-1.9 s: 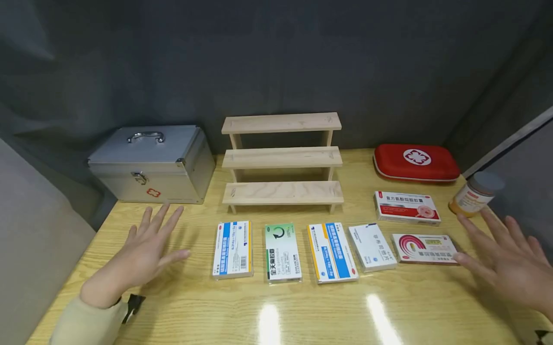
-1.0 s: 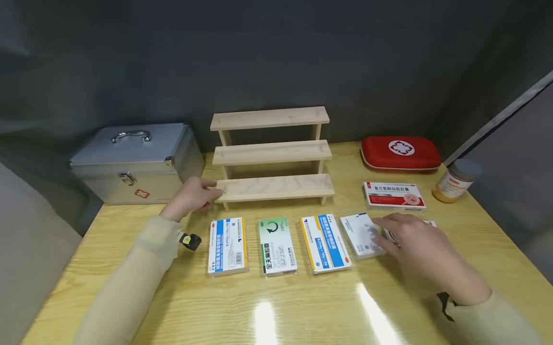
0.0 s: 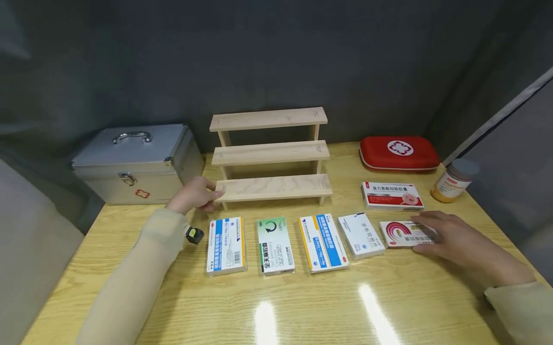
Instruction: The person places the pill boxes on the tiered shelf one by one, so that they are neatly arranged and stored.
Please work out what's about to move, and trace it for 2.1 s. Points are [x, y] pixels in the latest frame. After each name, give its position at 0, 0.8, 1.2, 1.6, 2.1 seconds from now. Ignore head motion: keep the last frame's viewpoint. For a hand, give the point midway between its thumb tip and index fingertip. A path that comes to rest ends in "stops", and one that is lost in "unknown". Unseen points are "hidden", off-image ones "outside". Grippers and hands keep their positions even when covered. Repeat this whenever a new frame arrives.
white pill box with red swirl: [410, 234] [421, 223] [405, 196] [355, 166] [290, 132]
right hand: [415, 234] [431, 225] [420, 199] [372, 170] [308, 134]

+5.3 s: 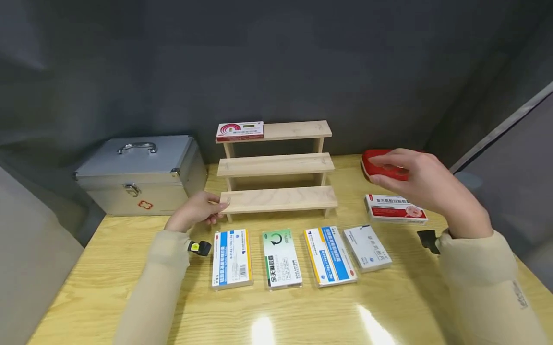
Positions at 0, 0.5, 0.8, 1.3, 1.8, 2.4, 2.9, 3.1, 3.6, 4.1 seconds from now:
red and white pill box with pink flower: [395, 208] [395, 208] [397, 207] [395, 208] [395, 207] [395, 208] [394, 198] [393, 188] [375, 177] [332, 134]
right hand: [378, 173] [414, 192] [406, 205] [406, 209] [406, 209] [406, 210] [406, 202] [406, 193] [389, 184] [351, 139]

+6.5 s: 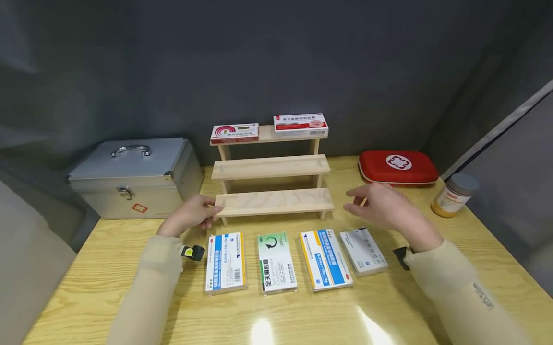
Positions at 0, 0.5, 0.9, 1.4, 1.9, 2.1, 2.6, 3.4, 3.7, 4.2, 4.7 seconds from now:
small white pill box: [364, 251] [364, 251] [363, 252] [363, 248] [365, 232] [370, 222] [375, 200] [355, 190] [327, 190] [259, 169] [235, 166]
right hand: [353, 202] [368, 241] [366, 251] [366, 254] [377, 235] [381, 223] [388, 204] [371, 192] [344, 191] [277, 168] [253, 161]

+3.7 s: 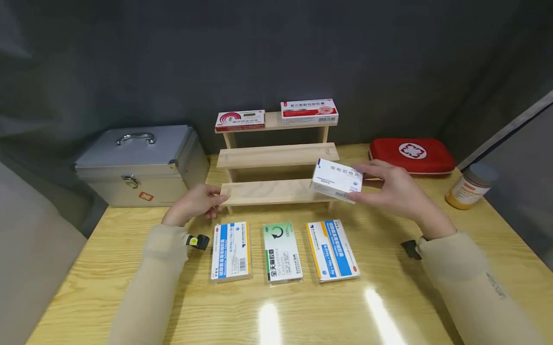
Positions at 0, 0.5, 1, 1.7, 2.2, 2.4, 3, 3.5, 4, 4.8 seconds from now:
small white pill box: [336, 180] [264, 157] [240, 155] stops
right hand: [354, 181] [284, 157] [259, 150] [259, 149] [284, 162] [301, 180] [338, 237] [346, 260] [342, 259] [348, 250]

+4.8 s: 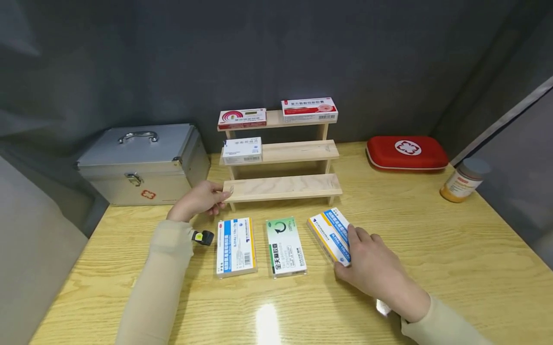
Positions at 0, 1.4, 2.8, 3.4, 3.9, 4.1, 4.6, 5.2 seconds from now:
blue, white and yellow pill box: [335, 239] [372, 208] [315, 149] stops
right hand: [350, 242] [392, 213] [340, 148] [338, 144] [336, 144] [337, 143] [348, 140] [320, 192]

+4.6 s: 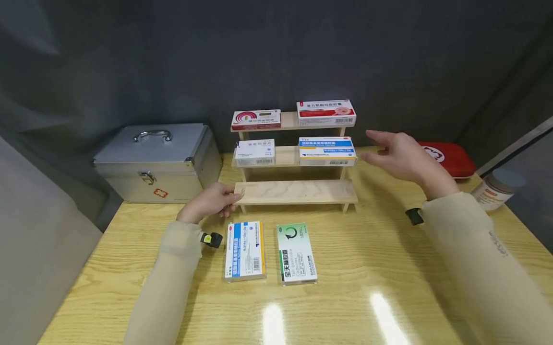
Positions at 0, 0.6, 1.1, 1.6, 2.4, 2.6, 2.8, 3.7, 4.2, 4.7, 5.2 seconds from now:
green and white pill box: [296, 253] [296, 253] [296, 253] [297, 253] [299, 255] [305, 257] [311, 257] [331, 228] [314, 204] [282, 192] [262, 190]
right hand: [366, 146] [335, 201] [315, 226] [300, 226] [307, 232] [315, 236] [325, 241] [353, 227] [337, 206] [307, 193] [286, 189]

